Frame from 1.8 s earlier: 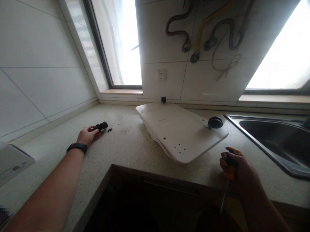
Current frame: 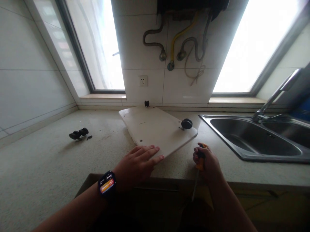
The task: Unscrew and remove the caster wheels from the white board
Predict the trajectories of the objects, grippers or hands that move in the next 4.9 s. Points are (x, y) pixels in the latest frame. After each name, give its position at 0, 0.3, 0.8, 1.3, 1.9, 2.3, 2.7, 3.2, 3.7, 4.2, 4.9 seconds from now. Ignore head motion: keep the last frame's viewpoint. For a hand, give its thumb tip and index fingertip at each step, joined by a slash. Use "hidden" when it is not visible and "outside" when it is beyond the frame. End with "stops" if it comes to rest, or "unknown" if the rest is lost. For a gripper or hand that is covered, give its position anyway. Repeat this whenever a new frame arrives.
orange and black screwdriver: (200, 165) (200, 164) (200, 165) (199, 165) (199, 165) (199, 165) (199, 162) (172, 140) (165, 139) (156, 137) (152, 123)
white board: (157, 131) (154, 131) (146, 133) (145, 130) (143, 131) (141, 134) (135, 139) (127, 139) stops
black caster wheel: (186, 124) (182, 129) (169, 138) (167, 139) (162, 136) (157, 143) (146, 158) (142, 161) (140, 160) (139, 160) (141, 150)
left hand: (151, 165)/(163, 158) (139, 165)/(147, 158) (108, 165)/(123, 156) (165, 145)/(161, 133) (167, 141)/(168, 130) (161, 149)/(164, 138) (146, 167)/(153, 155) (142, 172)/(149, 157) (142, 172)/(150, 156) (142, 172)/(150, 156) (145, 155)/(149, 143)
right hand: (197, 147)/(200, 144) (197, 147)/(200, 144) (197, 148)/(199, 144) (196, 148)/(199, 144) (197, 148)/(199, 144) (196, 148)/(199, 144) (203, 147)/(204, 144) (178, 130)/(186, 119) (168, 130)/(176, 119) (156, 132)/(161, 118) (144, 119)/(153, 103)

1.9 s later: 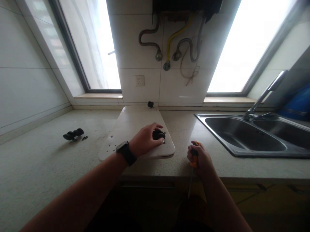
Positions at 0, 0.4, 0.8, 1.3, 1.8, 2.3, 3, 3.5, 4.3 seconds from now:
orange and black screwdriver: (194, 162) (193, 162) (193, 159) (167, 138) (160, 137) (151, 136) (148, 122) stops
white board: (139, 130) (137, 133) (131, 138) (124, 138) stops
black caster wheel: (158, 135) (153, 142) (142, 157) (137, 159) (135, 159) (133, 159) (134, 149) (137, 152) (137, 152)
left hand: (163, 140)/(164, 129) (157, 147)/(160, 137) (142, 166)/(149, 153) (138, 170)/(146, 155) (138, 170)/(146, 155) (138, 170)/(146, 154) (141, 153)/(145, 141) (133, 180)/(145, 137) (144, 145)/(148, 132)
right hand: (191, 146)/(194, 142) (191, 145)/(194, 142) (197, 145)/(198, 142) (172, 129)/(180, 118) (163, 129)/(170, 118) (151, 130)/(156, 117) (140, 118)/(149, 103) (141, 113)/(147, 99) (145, 113)/(146, 96)

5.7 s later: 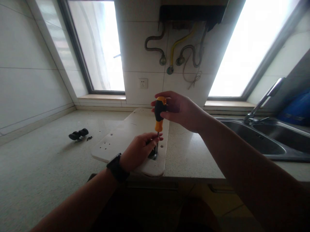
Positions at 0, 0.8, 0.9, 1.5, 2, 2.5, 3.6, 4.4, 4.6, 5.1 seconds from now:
left hand: (160, 139)/(164, 136) (162, 141)/(158, 144) (162, 141)/(157, 144) (163, 142)/(161, 139) (162, 142)/(158, 144) (163, 141)/(156, 141) (161, 140)/(160, 138) (165, 142)/(156, 145) (165, 142)/(155, 144) (161, 141)/(164, 141)
right hand: (159, 117)/(156, 99) (158, 116)/(155, 102) (155, 117)/(155, 102) (151, 117)/(153, 102) (152, 118)/(149, 100) (152, 119)/(151, 100) (159, 115)/(158, 98) (149, 115)/(149, 98) (146, 120)/(151, 99) (154, 113)/(152, 94)

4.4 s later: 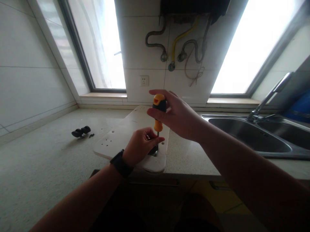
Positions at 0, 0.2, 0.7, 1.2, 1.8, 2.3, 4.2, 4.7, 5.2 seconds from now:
orange and black screwdriver: (158, 120) (158, 120) (159, 118) (158, 118) (161, 117) (168, 111) hidden (191, 144) (200, 139)
small dark screw: hidden hidden hidden hidden hidden (159, 143) (90, 137) hidden hidden
left hand: (165, 138)/(156, 142) (165, 138)/(155, 141) (161, 138)/(164, 138) (165, 137)/(156, 141) (164, 137)/(166, 137) (166, 131)/(165, 128) (89, 140)/(90, 138) (111, 130)/(115, 128) (146, 162)/(151, 157)
right hand: (149, 111)/(149, 95) (145, 116)/(151, 96) (154, 109)/(152, 91) (154, 114)/(151, 91) (158, 110)/(155, 91) (166, 101)/(166, 84) unknown

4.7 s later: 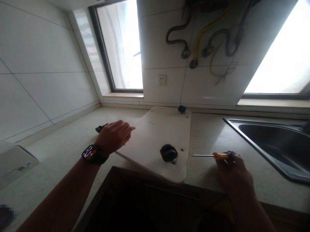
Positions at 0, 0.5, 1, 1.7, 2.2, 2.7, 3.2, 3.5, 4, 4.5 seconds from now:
orange and black screwdriver: (219, 156) (233, 151) (228, 137) (201, 139) (201, 136) (195, 136) stops
left hand: (129, 131)/(133, 129) (165, 171)/(172, 166) (162, 170)/(169, 166) (159, 167)/(164, 163) (159, 166)/(165, 162) (159, 166)/(164, 162) (161, 169)/(166, 163) (161, 170)/(167, 164) (162, 170)/(167, 164) (166, 160)/(167, 147)
right hand: (227, 150)/(228, 153) (255, 143)/(248, 143) (236, 125)/(274, 105) (200, 131)/(221, 110) (200, 127)/(221, 108) (191, 131)/(211, 108) (191, 126)/(207, 111) (190, 126)/(211, 112) (193, 130)/(216, 113) (190, 133)/(210, 113)

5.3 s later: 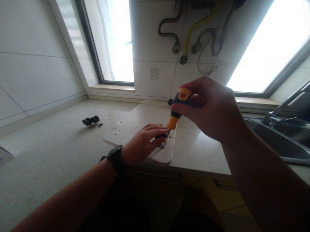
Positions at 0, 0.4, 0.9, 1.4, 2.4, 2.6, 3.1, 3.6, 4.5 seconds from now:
orange and black screwdriver: (175, 116) (168, 114) (165, 113) (170, 113) (172, 113) (170, 112) stops
left hand: (165, 139)/(171, 132) (168, 133)/(171, 133) (169, 133)/(163, 133) (172, 134)/(162, 133) (173, 135)/(164, 134) (173, 136)/(163, 134) (174, 137)/(164, 133) (168, 135)/(171, 134) (170, 134)/(162, 134)
right hand: (169, 109)/(180, 93) (165, 106)/(161, 88) (165, 108)/(158, 88) (155, 103)/(168, 97) (158, 103)/(168, 96) (159, 107)/(167, 89) (161, 106)/(162, 90) (166, 109)/(160, 86) (159, 109)/(163, 87)

